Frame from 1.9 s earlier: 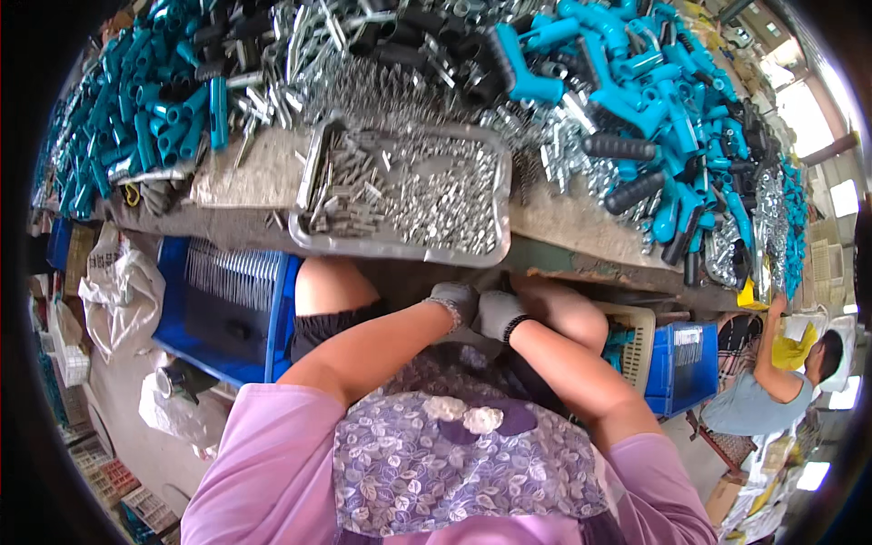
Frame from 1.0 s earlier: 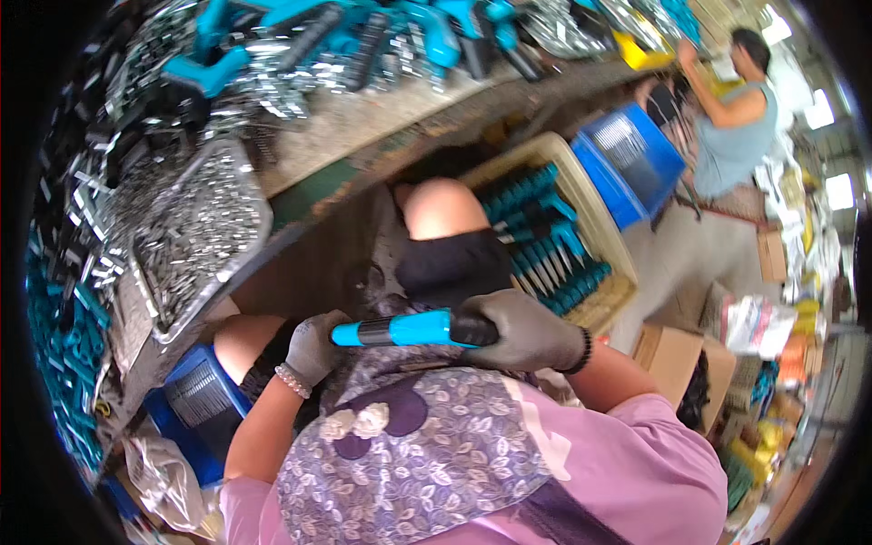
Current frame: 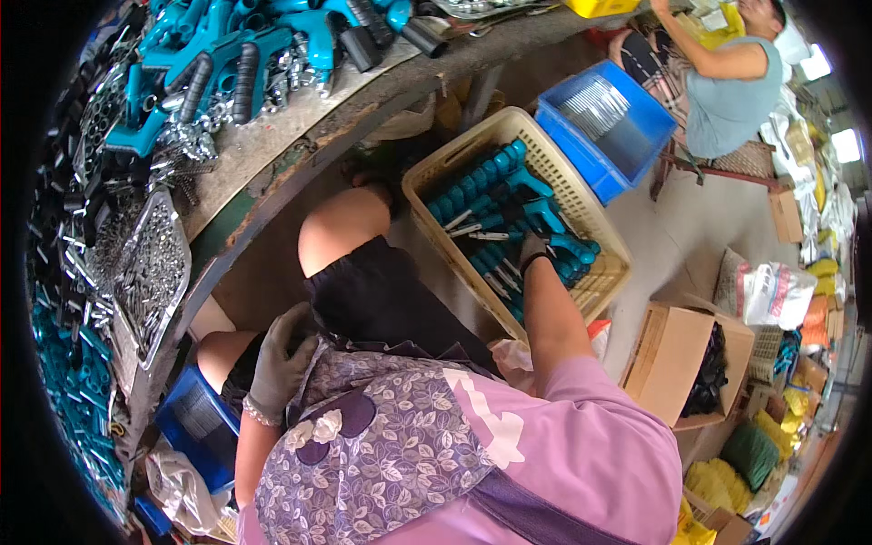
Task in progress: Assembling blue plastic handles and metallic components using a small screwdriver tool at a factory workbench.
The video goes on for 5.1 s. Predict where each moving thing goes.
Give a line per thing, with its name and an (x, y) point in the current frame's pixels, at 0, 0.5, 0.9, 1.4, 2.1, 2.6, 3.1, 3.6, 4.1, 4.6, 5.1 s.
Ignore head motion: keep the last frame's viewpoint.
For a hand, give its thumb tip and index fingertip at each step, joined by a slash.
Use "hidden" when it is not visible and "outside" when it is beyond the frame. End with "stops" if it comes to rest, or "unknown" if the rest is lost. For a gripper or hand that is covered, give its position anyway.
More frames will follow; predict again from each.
assembled blue pistol-grip tool: (525, 229) (511, 209) (515, 208) hidden hidden hidden hidden hidden hidden hidden hidden
silver outer barrel tube: hidden hidden hidden hidden hidden hidden hidden (169, 362) (247, 378) (247, 377) (228, 426)
silver inner metal sleeve: hidden hidden hidden hidden hidden hidden (152, 103) (190, 325) (222, 370) (228, 363) hidden
left hand: (313, 344)/(305, 310) (299, 353)/(290, 323) (286, 368)/(275, 341) (273, 363)/(261, 335) (209, 396)/(198, 373) (102, 331)/(94, 325) (115, 307)/(113, 287) (171, 375)/(161, 355) (263, 396)/(253, 350) (226, 364)/(256, 365) (232, 439)/(230, 430)
right hand: (524, 222)/(523, 225) (492, 223)/(491, 212) (491, 219)/(500, 200) (213, 172)/(200, 162) (123, 169)/(125, 162) (194, 76)/(197, 65) (140, 77)/(138, 74) (195, 338)/(181, 314) (228, 379)/(211, 355) (135, 387)/(125, 378) (199, 407)/(187, 395)

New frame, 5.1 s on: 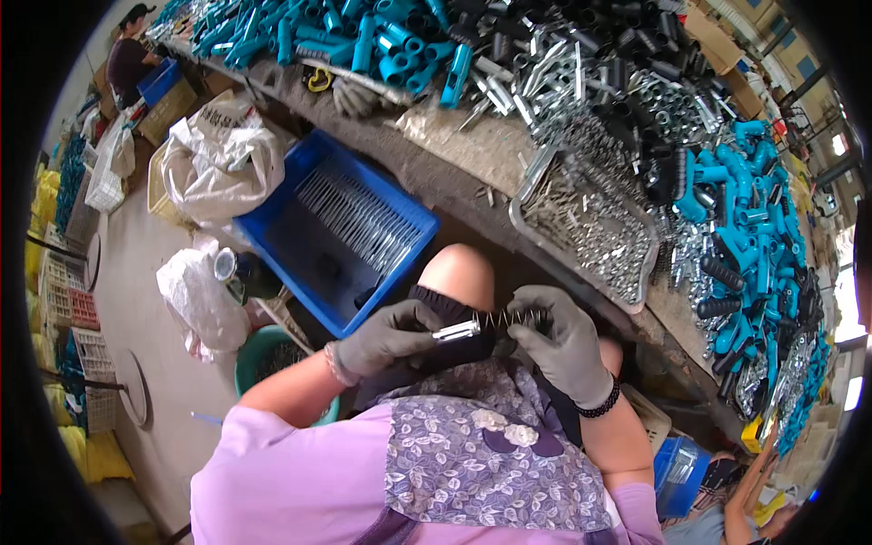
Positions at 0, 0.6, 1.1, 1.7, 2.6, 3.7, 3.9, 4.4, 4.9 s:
silver outer barrel tube: (454, 332) (411, 310) hidden hidden (445, 285) (536, 364) (538, 360) (536, 370) (541, 376)
wide wire coil spring: (507, 319) (429, 298) hidden hidden (463, 277) (549, 364) (564, 361) (552, 374) (561, 379)
long steel plunger rod: hidden hidden hidden hidden (458, 319) (555, 363) (560, 363) (582, 378) (572, 381)
left hand: (439, 341)/(440, 330) (417, 317)/(422, 285) (411, 251)/(404, 249) (408, 251)/(401, 248) (436, 325)/(429, 326) (527, 369)/(528, 356) (531, 362)/(531, 348) (523, 373)/(523, 357) (527, 379)/(528, 365)
right hand: (513, 326)/(516, 303) (472, 343)/(474, 306) (553, 358)/(551, 348) (543, 351)/(539, 340) (481, 330)/(493, 291) (573, 366)/(575, 367) (578, 366)/(576, 367) (568, 377)/(574, 377) (582, 376)/(578, 378)

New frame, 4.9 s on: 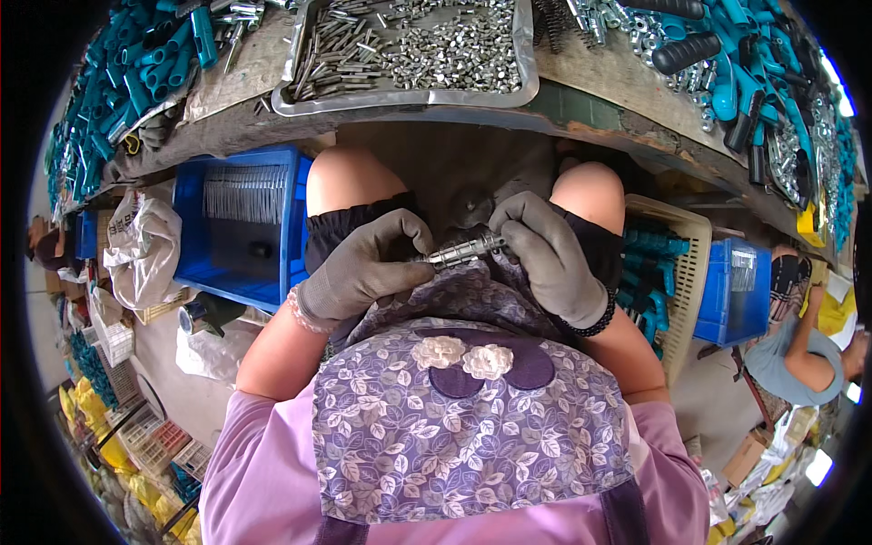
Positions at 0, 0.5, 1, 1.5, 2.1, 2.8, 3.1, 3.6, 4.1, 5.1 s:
silver outer barrel tube: (450, 255) (464, 240) (445, 235) (473, 227) (400, 235) (368, 287) hidden hidden hidden hidden
wide wire coil spring: (477, 247) (483, 234) (467, 224) (494, 216) (430, 216) hidden hidden hidden hidden hidden
long steel plunger rod: (496, 243) (492, 228) (488, 214) (508, 208) (449, 204) hidden hidden hidden hidden hidden
blue slotted tube housing: hidden hidden hidden hidden (600, 179) (432, 252) (424, 262) (397, 235) (371, 228) (383, 237)
small steel pin: hidden hidden hidden hidden hidden hidden hidden hidden (366, 222) (386, 238)
left hand: (430, 269)/(424, 249) (435, 257)/(429, 241) (415, 253)/(413, 243) (442, 251)/(443, 233) (377, 242)/(374, 243) (380, 258)/(386, 255) (384, 253)/(394, 229) (386, 266)/(409, 234) (368, 260)/(387, 229) (373, 280)/(400, 234)
right hand: (507, 229)/(501, 235) (510, 219)/(505, 219) (695, 126)/(691, 114) outside (635, 156)/(643, 120) (442, 252)/(446, 235) (431, 255)/(435, 244) (364, 47)/(367, 28) (381, 215)/(376, 203) (395, 257)/(374, 192)

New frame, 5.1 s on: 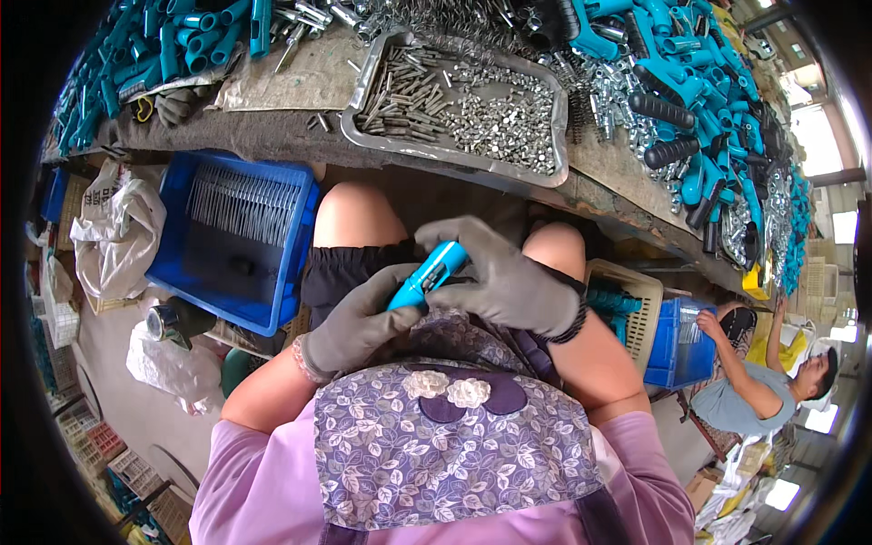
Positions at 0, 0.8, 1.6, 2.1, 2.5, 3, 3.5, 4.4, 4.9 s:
silver outer barrel tube: hidden hidden hidden (395, 298) (419, 290) (424, 295) (413, 303) (395, 317) (402, 320)
blue slotted tube housing: (428, 277) (505, 174) (587, 309) (416, 200) (452, 195) (456, 197) (457, 202) (421, 227) (428, 213)
small silver stud: hidden hidden hidden hidden hidden (469, 213) (462, 229) hidden hidden
left hand: (421, 314)/(431, 276) (514, 249)/(489, 201) (539, 319)/(552, 292) (404, 215)/(426, 206) (431, 199)/(454, 187) (455, 225)/(456, 182) (454, 236)/(447, 186) (412, 225)/(431, 216) (388, 188)/(452, 230)
right hand: (438, 296)/(429, 235) (510, 129)/(546, 96) (471, 158)/(485, 122) (538, 156)/(531, 143) (524, 184)/(514, 173) (480, 220)/(472, 209) (464, 235)/(473, 216) (514, 145)/(513, 133) (459, 230)/(455, 220)

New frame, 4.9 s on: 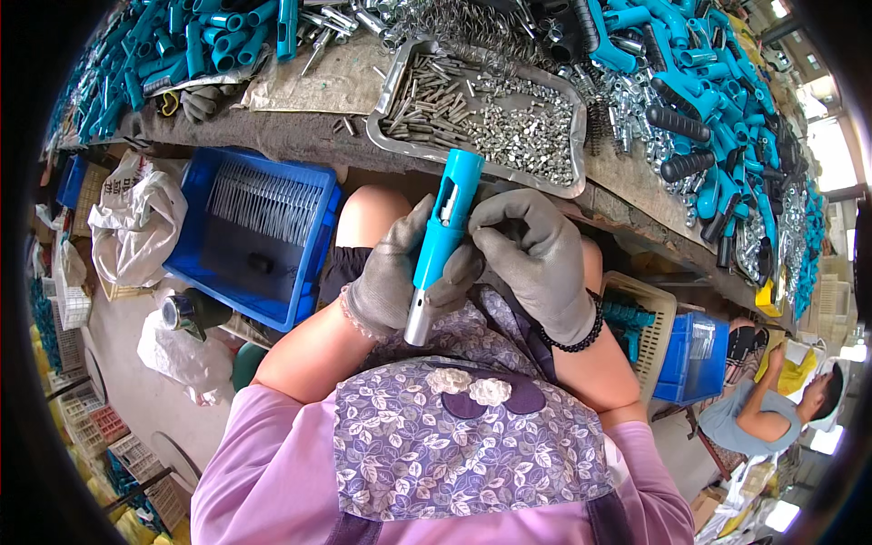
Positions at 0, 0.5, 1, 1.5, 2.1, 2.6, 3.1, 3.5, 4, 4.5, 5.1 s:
silver outer barrel tube: (418, 320) (418, 327) (416, 289) (387, 304) (396, 308) (424, 315) (453, 321) hidden hidden hidden hidden
blue slotted tube housing: (448, 218) (450, 232) (405, 179) (368, 212) (438, 235) (479, 300) (492, 260) (489, 242) (488, 258) (461, 256) (446, 342)
black ribbed plastic sleeve: hidden hidden hidden hidden (551, 186) (523, 264) (506, 234) (498, 235) (495, 256) (466, 253) (451, 340)
narrow dark coil spring: hidden hidden hidden hidden hidden hidden hidden (567, 204) (535, 245) (512, 230) hidden
blue pistol handle with black grip: (679, 124) (679, 124) (679, 124) (679, 124) (679, 124) (679, 124) (679, 124) (679, 124) (679, 124) (668, 173) (554, 293)
left hand: (411, 193)/(471, 236) (407, 205)/(479, 247) (359, 172)/(433, 175) (341, 210)/(388, 209) (426, 238)/(445, 243) (492, 275)/(493, 281) (499, 250)/(510, 254) (500, 260)/(502, 240) (500, 285)/(496, 246) (473, 278)/(465, 246) (456, 370)/(458, 335)
right hand: (478, 236)/(474, 226) (471, 248)/(482, 216) (415, 268)/(407, 295) (539, 100)/(528, 71) (578, 205)/(577, 154) (550, 276)/(538, 234) (610, 155)/(620, 138) (596, 219)/(598, 197) (629, 181)/(640, 157) (661, 212)/(657, 173) (557, 350)/(589, 276)

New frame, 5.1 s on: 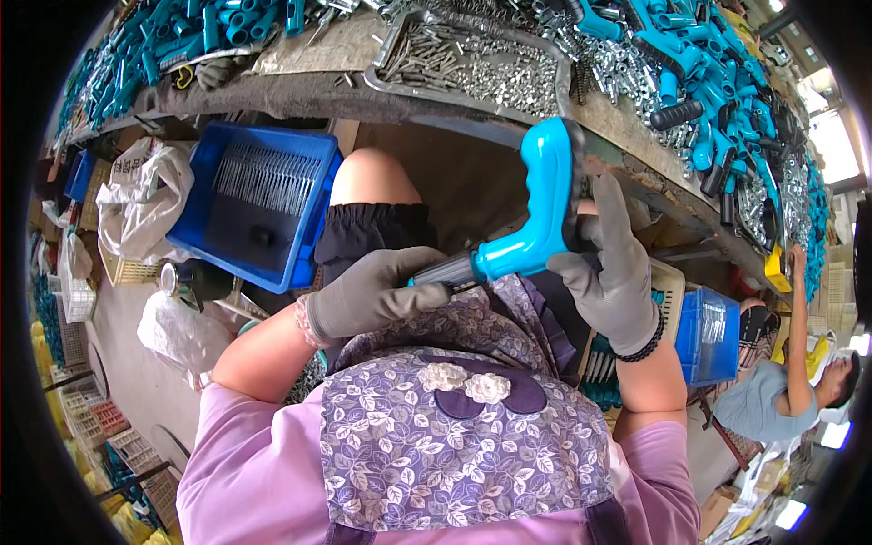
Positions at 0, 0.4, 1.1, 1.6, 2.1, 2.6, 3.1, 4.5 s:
silver outer barrel tube: hidden hidden hidden hidden hidden hidden (454, 271) (476, 264)
blue slotted tube housing: (439, 277) (451, 293) (440, 268) (466, 305) (470, 301) (473, 298) (387, 235) (386, 256)
black ribbed plastic sleeve: (444, 274) (462, 293) (447, 266) (472, 304) (462, 258) (478, 296) (346, 214) (338, 253)
blue pistol handle with black grip: (548, 211) (555, 303) (529, 235) (572, 292) (528, 236) (550, 255) (283, 169) (256, 235)
left hand: (449, 301)/(453, 274) (450, 328)/(452, 266) (456, 301)/(466, 263) (468, 321)/(477, 280) (463, 294)/(475, 268) (480, 330)/(491, 296) (398, 234)/(423, 214) (415, 267)/(436, 235)
right hand: (555, 264)/(579, 184) (572, 298)/(574, 281) (624, 246)/(590, 198) (624, 221)/(595, 178) (614, 318)/(600, 280) (583, 233)/(551, 185) (682, 172)/(698, 178) (512, 271)/(515, 239)

